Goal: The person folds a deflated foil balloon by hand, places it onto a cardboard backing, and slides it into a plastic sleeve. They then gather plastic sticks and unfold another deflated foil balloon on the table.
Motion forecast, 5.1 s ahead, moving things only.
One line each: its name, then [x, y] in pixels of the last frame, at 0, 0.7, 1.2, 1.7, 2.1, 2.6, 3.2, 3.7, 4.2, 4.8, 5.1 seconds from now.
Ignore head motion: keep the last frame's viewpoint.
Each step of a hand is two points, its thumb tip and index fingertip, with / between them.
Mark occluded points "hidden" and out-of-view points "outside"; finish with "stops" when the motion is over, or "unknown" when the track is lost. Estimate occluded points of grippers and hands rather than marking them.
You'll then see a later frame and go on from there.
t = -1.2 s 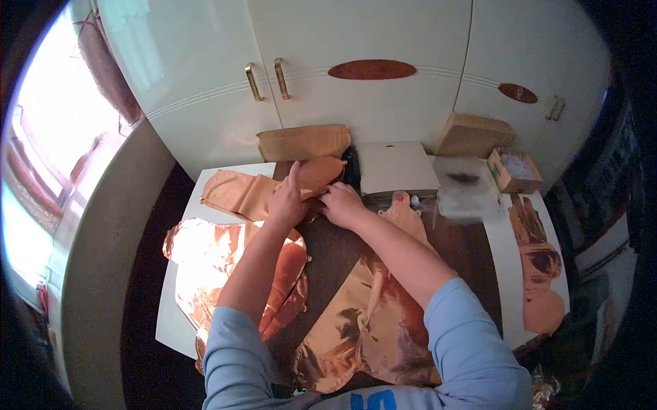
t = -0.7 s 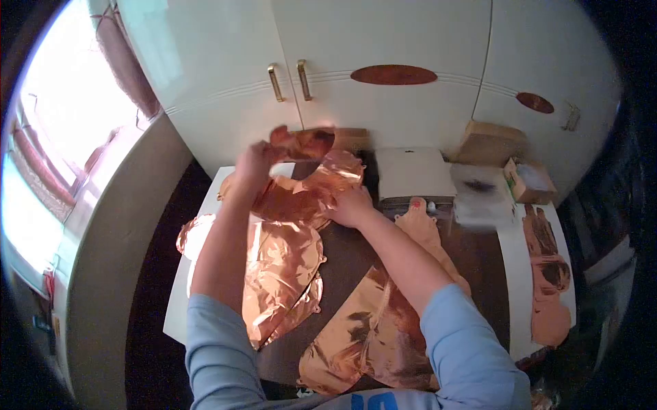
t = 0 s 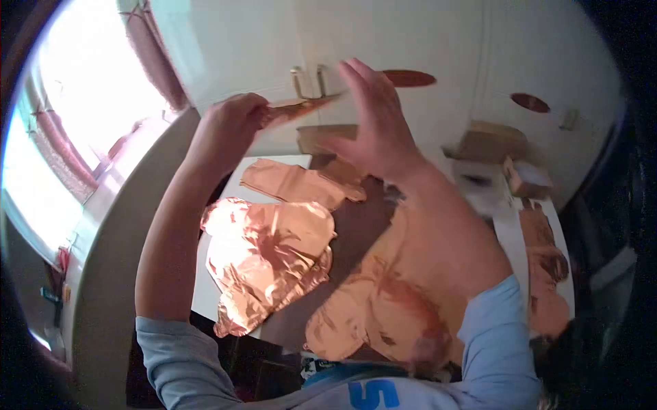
narrow rose-gold foil balloon: [287, 111] [466, 152] [421, 296] [419, 300] [415, 299] [417, 306] [412, 300] stops
wide rose-gold foil balloon: [390, 292] [390, 292] [390, 292] [390, 292] [390, 292] [390, 292] [401, 315] [412, 313] stops
left hand: [261, 116]/[262, 104] [390, 343]/[396, 309] [378, 342]/[383, 324] [373, 337]/[377, 320] [363, 320]/[365, 309] [392, 317]/[396, 301] [393, 316]/[399, 297] [406, 307]/[410, 288] [406, 308]/[412, 285] [406, 306]/[410, 282] [400, 318]/[412, 292]
right hand: [327, 124]/[342, 66] [556, 158]/[551, 131] [439, 356]/[439, 349] [435, 364]/[436, 354] [431, 364]/[432, 353] [425, 374]/[426, 364] [449, 384]/[448, 391] [446, 287]/[459, 282] [434, 282]/[439, 264] [421, 295]/[423, 270] [421, 297]/[420, 268]

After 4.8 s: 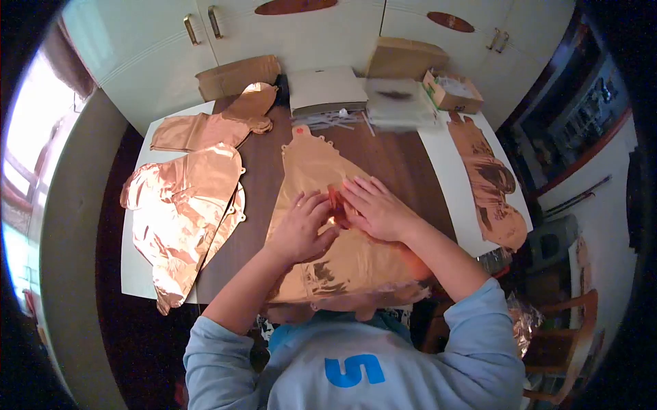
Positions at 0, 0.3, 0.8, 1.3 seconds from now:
left hand: [335, 231]/[333, 204] [332, 246]/[337, 215] [296, 255]/[292, 222] [295, 251]/[290, 217]

